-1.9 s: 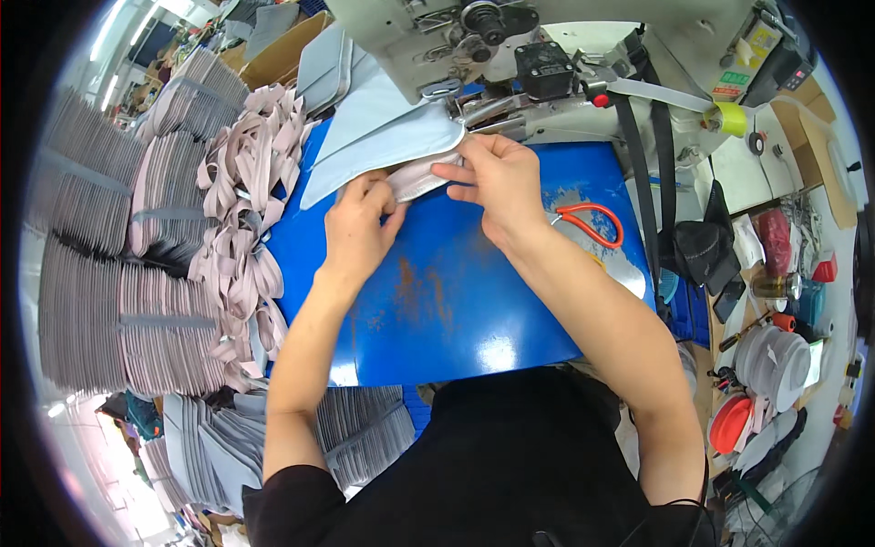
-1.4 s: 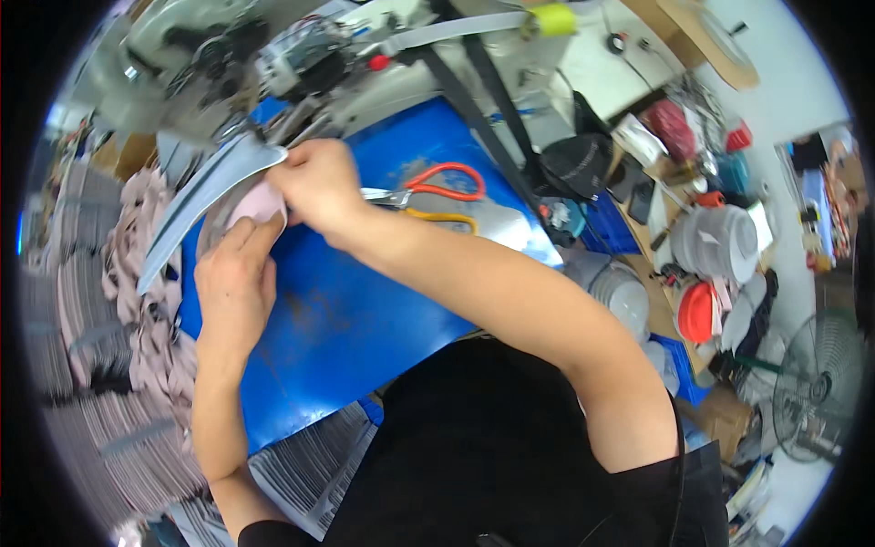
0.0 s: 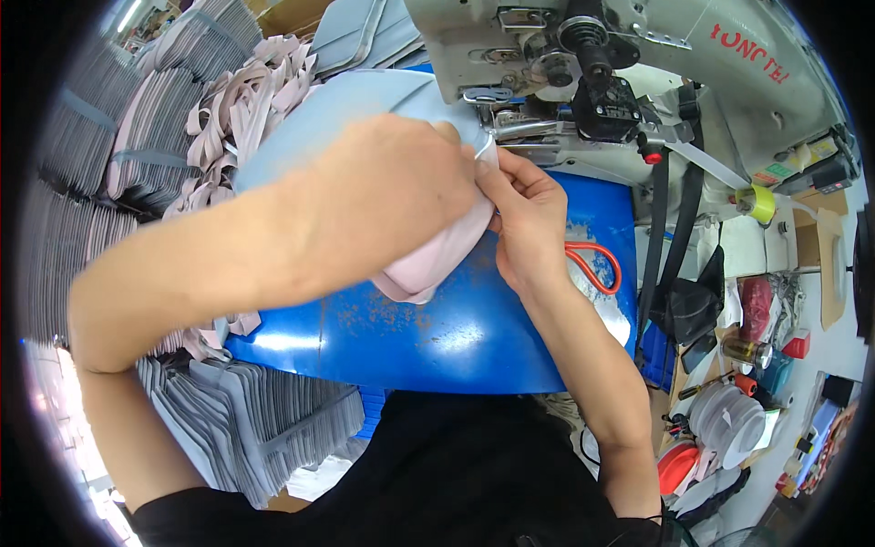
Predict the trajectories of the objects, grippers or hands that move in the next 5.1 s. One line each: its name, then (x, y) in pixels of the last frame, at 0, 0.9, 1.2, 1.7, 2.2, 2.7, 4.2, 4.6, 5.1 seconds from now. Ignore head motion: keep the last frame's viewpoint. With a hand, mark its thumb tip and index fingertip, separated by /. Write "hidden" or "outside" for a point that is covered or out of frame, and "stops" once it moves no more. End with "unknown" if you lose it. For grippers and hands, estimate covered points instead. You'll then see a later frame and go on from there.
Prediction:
light blue fabric pouch with pink backing: (358, 109) (405, 191) (407, 189) (389, 132) (392, 179) (401, 190) (418, 206) (415, 242) (400, 172)
left hand: (406, 194)/(456, 147) (455, 273)/(482, 242) (466, 272)/(490, 256) (460, 174)/(485, 164) (443, 248)/(460, 233) (365, 165)/(453, 147) (505, 278)/(510, 230) (499, 360)/(512, 349) (477, 269)/(501, 254)
right hand: (478, 164)/(476, 149) (487, 258)/(486, 222) (489, 258)/(481, 237) (481, 163)/(474, 153) (467, 181)/(475, 157) (479, 202)/(472, 172) (494, 285)/(498, 235) (505, 319)/(493, 292) (488, 227)/(475, 202)

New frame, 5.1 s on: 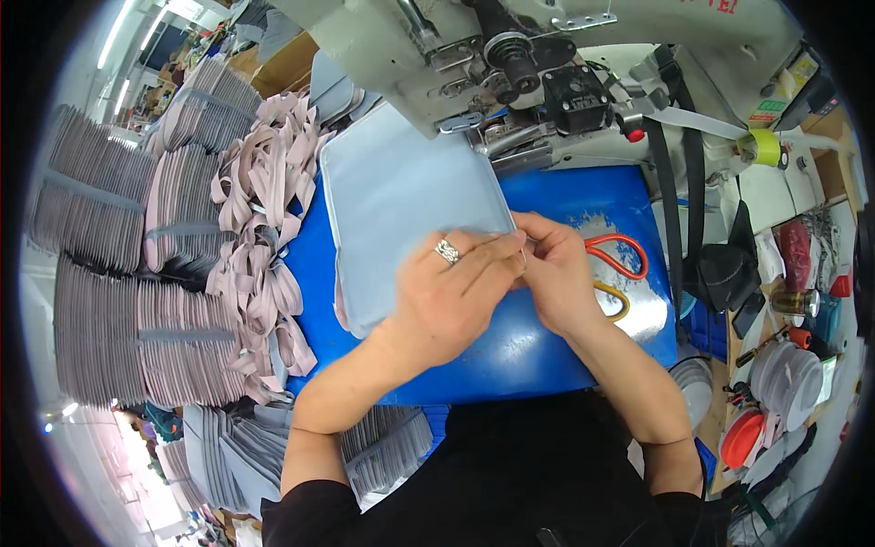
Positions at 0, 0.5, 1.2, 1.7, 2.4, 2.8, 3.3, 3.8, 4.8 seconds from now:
light blue fabric pouch with pink backing: (410, 205) (419, 159) (390, 166) (333, 136) (328, 184) (361, 229) (377, 237) (410, 231) (404, 173)
left hand: (497, 279)/(514, 261) (440, 208)/(472, 163) (394, 225)/(449, 193) (417, 198)/(439, 162) (437, 229)/(446, 188) (468, 237)/(467, 196) (487, 224)/(481, 187) (510, 285)/(513, 239) (465, 192)/(448, 151)
right hand: (502, 238)/(487, 217) (480, 175)/(478, 173) (486, 200)/(484, 192) (477, 183)/(478, 176) (488, 175)/(488, 170) (491, 178)/(488, 171) (482, 203)/(476, 181) (517, 254)/(511, 229) (482, 174)/(481, 168)

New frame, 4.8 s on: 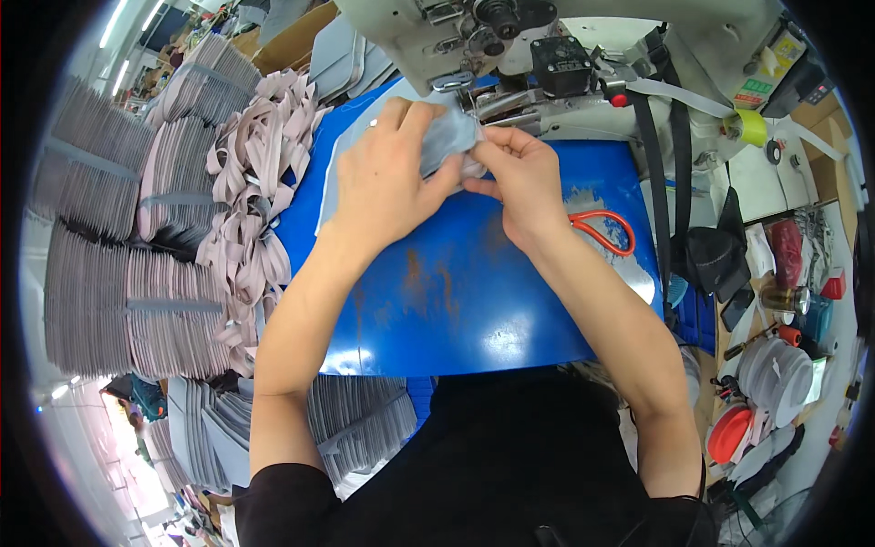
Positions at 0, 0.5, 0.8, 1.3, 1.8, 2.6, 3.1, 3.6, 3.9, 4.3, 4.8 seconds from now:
light blue fabric pouch with pink backing: (396, 137) (384, 144) (369, 128) (332, 119) (318, 138) (409, 223) (418, 237) (426, 235) (414, 212) stops
left hand: (454, 157)/(440, 117) (400, 184)/(452, 137) (401, 174)/(452, 147) (412, 154)/(448, 130) (434, 162)/(453, 127) (490, 166)/(492, 139) (351, 239)/(352, 218) (340, 249)/(337, 225) (325, 219)/(328, 197) (324, 212)/(329, 194) (354, 265)/(336, 229)
right hand: (471, 140)/(471, 137) (464, 150)/(471, 137) (474, 164)/(476, 152) (465, 150)/(470, 144) (471, 141)/(474, 141) (494, 152)/(492, 148) (467, 185)/(464, 145) (484, 176)/(474, 140) (496, 154)/(485, 134) (580, 117)/(574, 134) (504, 219)/(490, 185)

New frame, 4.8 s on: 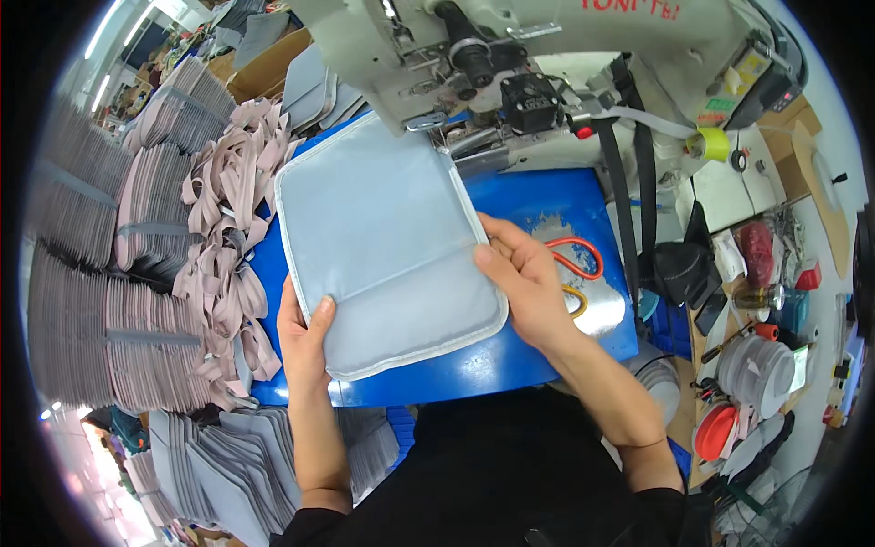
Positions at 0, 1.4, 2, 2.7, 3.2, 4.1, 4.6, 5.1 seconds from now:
light blue fabric pouch with pink backing: (388, 246) (362, 190) (351, 235) (361, 157) (379, 41) stops
scissors with red and yellow handles: (563, 260) (563, 260) (521, 279) (469, 239) (501, 266) (505, 251) stops
pink zipper strip loop: hidden hidden hidden hidden hidden (168, 252) (235, 288) (404, 291)
left hand: (332, 299)/(313, 263) (326, 245)/(309, 216) (314, 282)/(306, 258) (329, 187)/(322, 164) (426, 149)/(414, 119) (149, 243)/(153, 243) (242, 325)/(251, 298) unknown
right hand: (477, 252)/(462, 218) (813, 77)/(797, 62) (593, 307)/(576, 250) (499, 261)/(509, 222) (512, 294)/(521, 256) (534, 264)/(525, 237) (377, 309)/(358, 251) (408, 304)/(393, 252)

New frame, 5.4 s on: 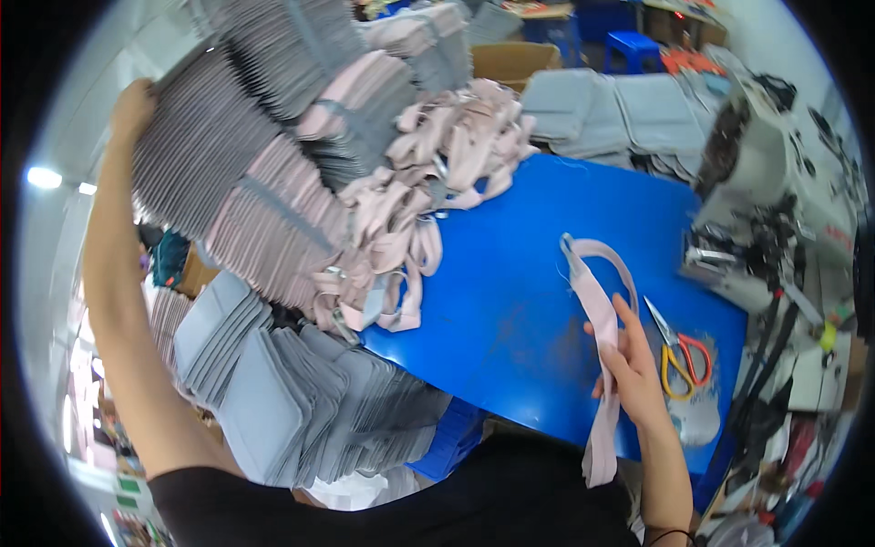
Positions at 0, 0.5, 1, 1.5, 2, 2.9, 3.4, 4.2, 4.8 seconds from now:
pink zipper strip loop: (604, 335) (620, 325) (616, 351) (610, 328) (607, 333) (654, 424) (648, 417) (636, 396) (658, 369)
light blue panel with mesh pocket: hidden (518, 360) (571, 384) (581, 376) (572, 379) (603, 324) (618, 297) (632, 291) (641, 259)
left hand: (148, 97)/(150, 86) (462, 410)/(454, 405) (592, 352)/(591, 328) (584, 309)/(581, 289) (585, 307)/(576, 290) (648, 240)/(635, 226) (663, 210)/(673, 201) (658, 240)/(676, 207) (602, 314)/(663, 305)
right hand: (604, 356)/(618, 300) (606, 317)/(577, 330) (602, 378)/(607, 378) (616, 379)/(628, 381) (613, 381)/(616, 378) (650, 328)/(637, 328) (678, 286)/(659, 292) (690, 271)/(670, 274) (674, 315)/(665, 299)

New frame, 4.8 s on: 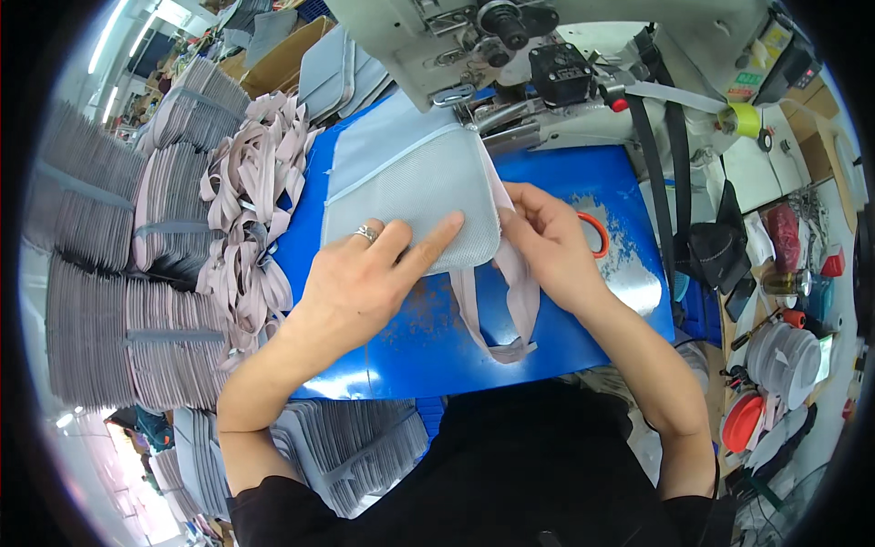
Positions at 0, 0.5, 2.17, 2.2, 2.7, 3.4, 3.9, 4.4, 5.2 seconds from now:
pink zipper strip loop: (517, 280) (497, 239) (511, 282) (508, 276) (482, 210) (501, 215) (515, 219) (484, 268) (470, 216)
light blue panel with mesh pocket: (407, 185) (379, 139) (387, 199) (385, 193) (356, 113) (465, 285) (445, 244) (404, 173) (374, 108)
left hand: (399, 268)/(456, 218) (395, 202)/(460, 161) (405, 274)/(468, 225) (402, 266)/(466, 217) (394, 168)/(444, 136) (487, 186)/(475, 150) (442, 352)/(495, 306) (400, 259)/(462, 209) (392, 172)/(438, 134)
right hand: (496, 213)/(481, 200) (482, 169)/(468, 164) (506, 238)/(491, 198) (503, 230)/(488, 191) (481, 164)/(470, 159) (481, 168)/(466, 157) (516, 235)/(497, 216) (497, 204)/(480, 183) (479, 160)/(468, 151)

